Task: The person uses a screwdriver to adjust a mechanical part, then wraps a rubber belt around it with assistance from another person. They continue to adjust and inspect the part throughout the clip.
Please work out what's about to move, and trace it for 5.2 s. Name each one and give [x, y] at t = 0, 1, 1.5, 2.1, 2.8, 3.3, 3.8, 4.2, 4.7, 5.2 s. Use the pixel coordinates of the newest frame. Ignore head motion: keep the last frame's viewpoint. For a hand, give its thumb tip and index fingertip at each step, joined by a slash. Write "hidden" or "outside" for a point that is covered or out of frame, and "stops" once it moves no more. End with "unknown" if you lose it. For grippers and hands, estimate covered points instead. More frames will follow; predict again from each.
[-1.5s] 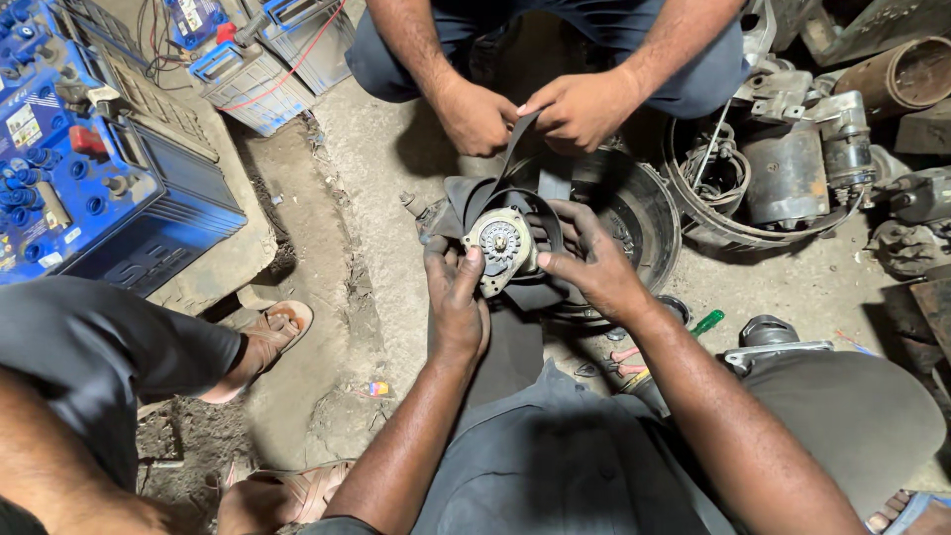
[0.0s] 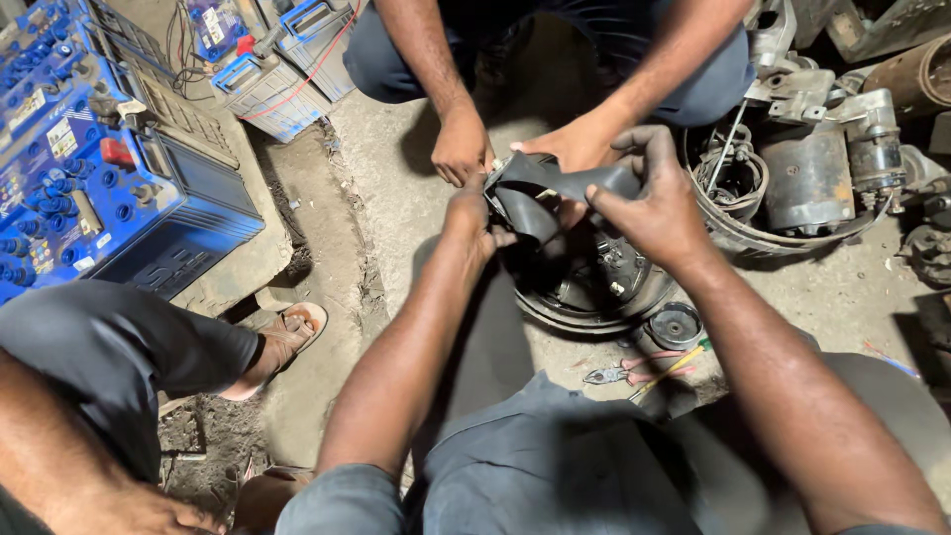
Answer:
metal seat belt retractor mechanism: [502, 201] [500, 210] [499, 171] [516, 150] [534, 208] [542, 209] [539, 200] [546, 197] [546, 183] [533, 178]
dark grey belt strap: [547, 184] [495, 254] [496, 223] [514, 223] [517, 268] [520, 271] [528, 258] [536, 241] [527, 218] [520, 209]
left hand: [479, 169]/[504, 175] [455, 193]/[475, 209] [497, 160]/[470, 151] [514, 179]/[484, 132] [521, 223]/[507, 216] [519, 225]/[508, 213] [525, 218]/[509, 205] [549, 231]/[522, 203] [531, 219]/[511, 174] [521, 208]/[499, 170]
right hand: [596, 194]/[621, 149] [536, 352]/[515, 339] [534, 333]/[515, 320] [522, 357]/[527, 341] [527, 370]/[539, 361] [531, 362]/[530, 346] [543, 363]/[538, 335] [556, 386]/[537, 364] [545, 369]/[526, 327] [714, 199]/[668, 194]

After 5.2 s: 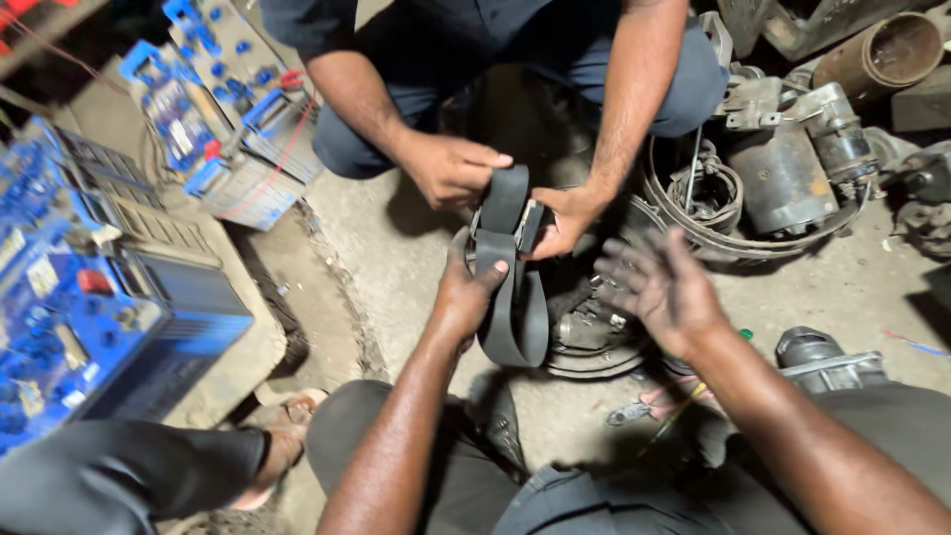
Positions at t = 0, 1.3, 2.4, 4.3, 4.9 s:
metal seat belt retractor mechanism: [508, 227] [495, 249] [515, 249] [541, 223] [550, 245]
dark grey belt strap: [501, 260] [499, 275] [516, 266] [578, 214] [555, 237]
left hand: [501, 260]/[473, 225] [515, 286]/[512, 273] [527, 294]/[512, 283] [516, 248]/[506, 219] [528, 261]/[512, 220]
right hand: [690, 222]/[645, 219] [590, 427]/[578, 374] [586, 420]/[573, 394] unknown

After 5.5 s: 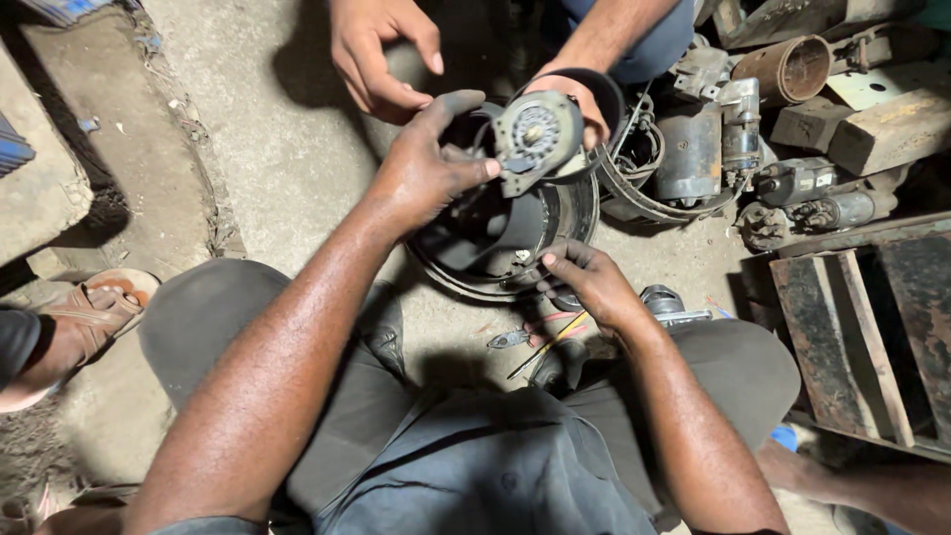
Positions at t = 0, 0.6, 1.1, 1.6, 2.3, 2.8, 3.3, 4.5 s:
metal seat belt retractor mechanism: [536, 137] [605, 49] [601, 49] [634, 60] [622, 41] [603, 41] [595, 53] [532, 101]
dark grey belt strap: [483, 156] [547, 173] [582, 161] [629, 153] [646, 99] [597, 113] [575, 115] [524, 170]
left hand: [493, 173]/[480, 99] [498, 152]/[485, 88] [544, 186]/[547, 138] [602, 299]/[621, 209] [588, 231]/[590, 179] [543, 170]/[526, 146] [524, 166]/[499, 129] [501, 173]/[466, 95]
right hand: [547, 259]/[539, 263] [541, 267]/[534, 267] [545, 264]/[561, 220] [624, 226]/[644, 188] [748, 166]/[707, 152] [708, 174]/[670, 174] [659, 199]/[635, 186] [539, 247]/[544, 204]

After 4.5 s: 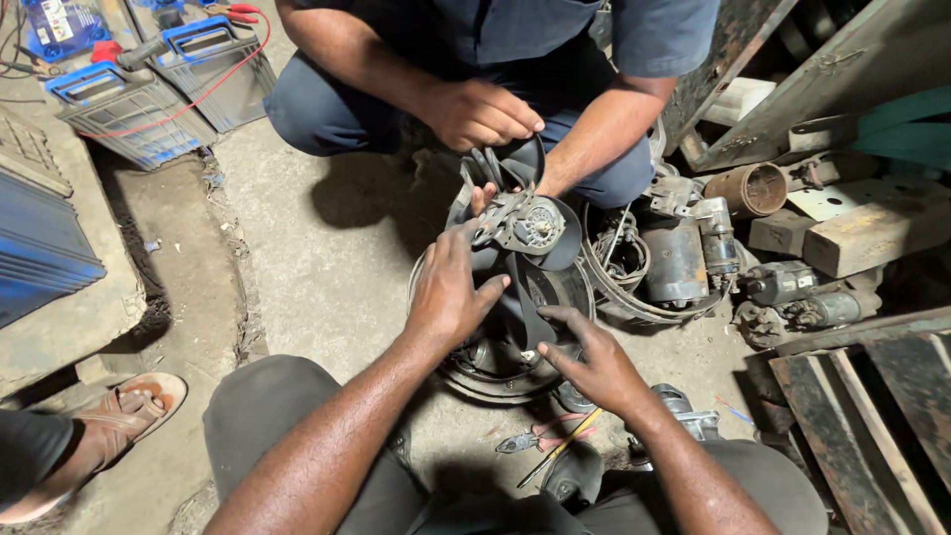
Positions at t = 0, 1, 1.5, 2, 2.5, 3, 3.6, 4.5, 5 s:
metal seat belt retractor mechanism: [528, 227] [510, 210] [483, 214] [488, 203] [494, 208] [511, 223] [522, 218] [532, 210] [537, 215]
dark grey belt strap: [523, 282] [490, 291] [481, 290] [487, 247] [492, 249] [512, 261] [524, 256] [543, 252] [540, 260]
left hand: [503, 285]/[472, 224] [470, 220]/[449, 216] [435, 228]/[436, 214] [440, 210]/[454, 220] [450, 222]/[472, 235] [473, 248]/[503, 260] [486, 241]/[508, 256] [506, 232]/[522, 256] [509, 238]/[513, 257]
right hand: [540, 350]/[543, 311] [507, 359]/[504, 318] [494, 368]/[492, 323] [498, 361]/[493, 333] [503, 359]/[496, 344] [510, 357]/[504, 342] [516, 355]/[510, 342] [531, 343]/[535, 332] [529, 341]/[529, 328]

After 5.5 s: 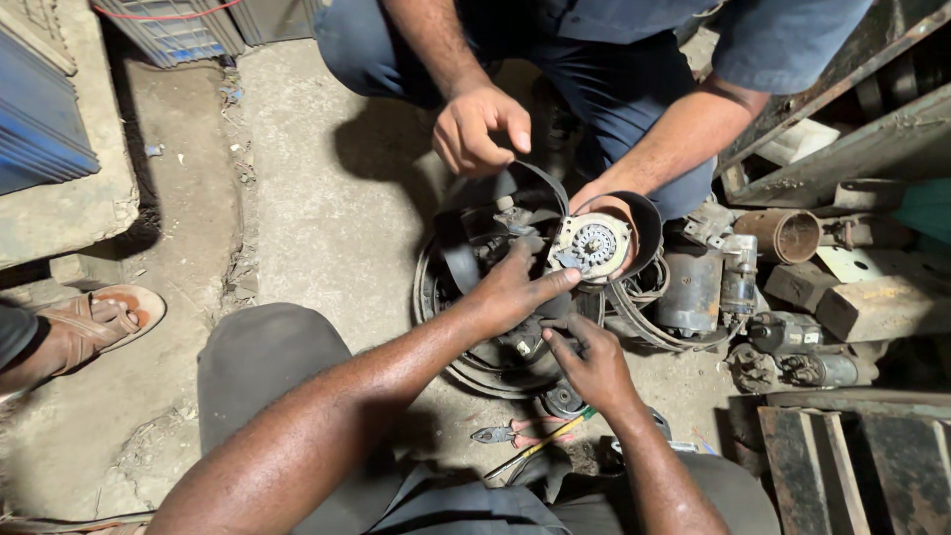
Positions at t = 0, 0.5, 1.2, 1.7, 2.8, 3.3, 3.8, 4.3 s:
metal seat belt retractor mechanism: [591, 247] [592, 250] [586, 256] [594, 250] [550, 203] [556, 230] [544, 244] [547, 296]
dark grey belt strap: [542, 190] [552, 195] [562, 189] [567, 189] [593, 201] [600, 293] [567, 312] [564, 262]
left hand: [576, 274]/[539, 237] [577, 279]/[535, 236] [570, 281]/[524, 243] [568, 261]/[530, 239] [550, 255]/[547, 229] [523, 254]/[523, 252] [510, 235]/[502, 230] [519, 261]/[522, 251]
right hand: [547, 335]/[552, 324] [558, 327]/[559, 312] [559, 324]/[561, 312] [564, 322]/[566, 310] [561, 339]/[588, 292] [612, 410]/[602, 397] [605, 386]/[587, 366] [555, 308]/[623, 268]

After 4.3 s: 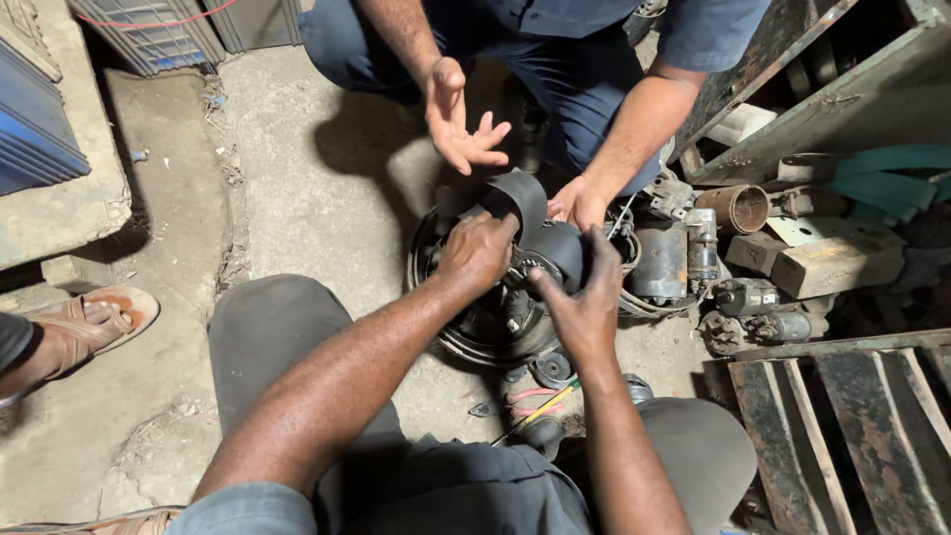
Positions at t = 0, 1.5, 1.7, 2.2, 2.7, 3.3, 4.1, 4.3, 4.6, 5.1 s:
metal seat belt retractor mechanism: [532, 267] [556, 266] [565, 280] [574, 297] [570, 295] [564, 319] [581, 327] [587, 327] [563, 326] [528, 293]
dark grey belt strap: [545, 235] [532, 202] [541, 216] [585, 236] [575, 241] [549, 259] [533, 280] [540, 275] [519, 270] [525, 237]
left hand: [504, 239]/[507, 229] [522, 270]/[536, 244] [522, 272]/[534, 247] [534, 295]/[558, 241] [530, 297]/[556, 224] [515, 313]/[552, 259] [512, 301]/[514, 287] [527, 302]/[496, 269] [532, 291]/[493, 251] [522, 185]/[519, 181]
right hand: [541, 276]/[599, 233] [596, 282]/[626, 241] [600, 293]/[616, 264] [623, 289]/[622, 275] [595, 297]/[611, 262] [624, 294]/[608, 278] [648, 306]/[630, 291] [652, 306]/[635, 292] [611, 301]/[610, 289] [574, 280]/[572, 264]

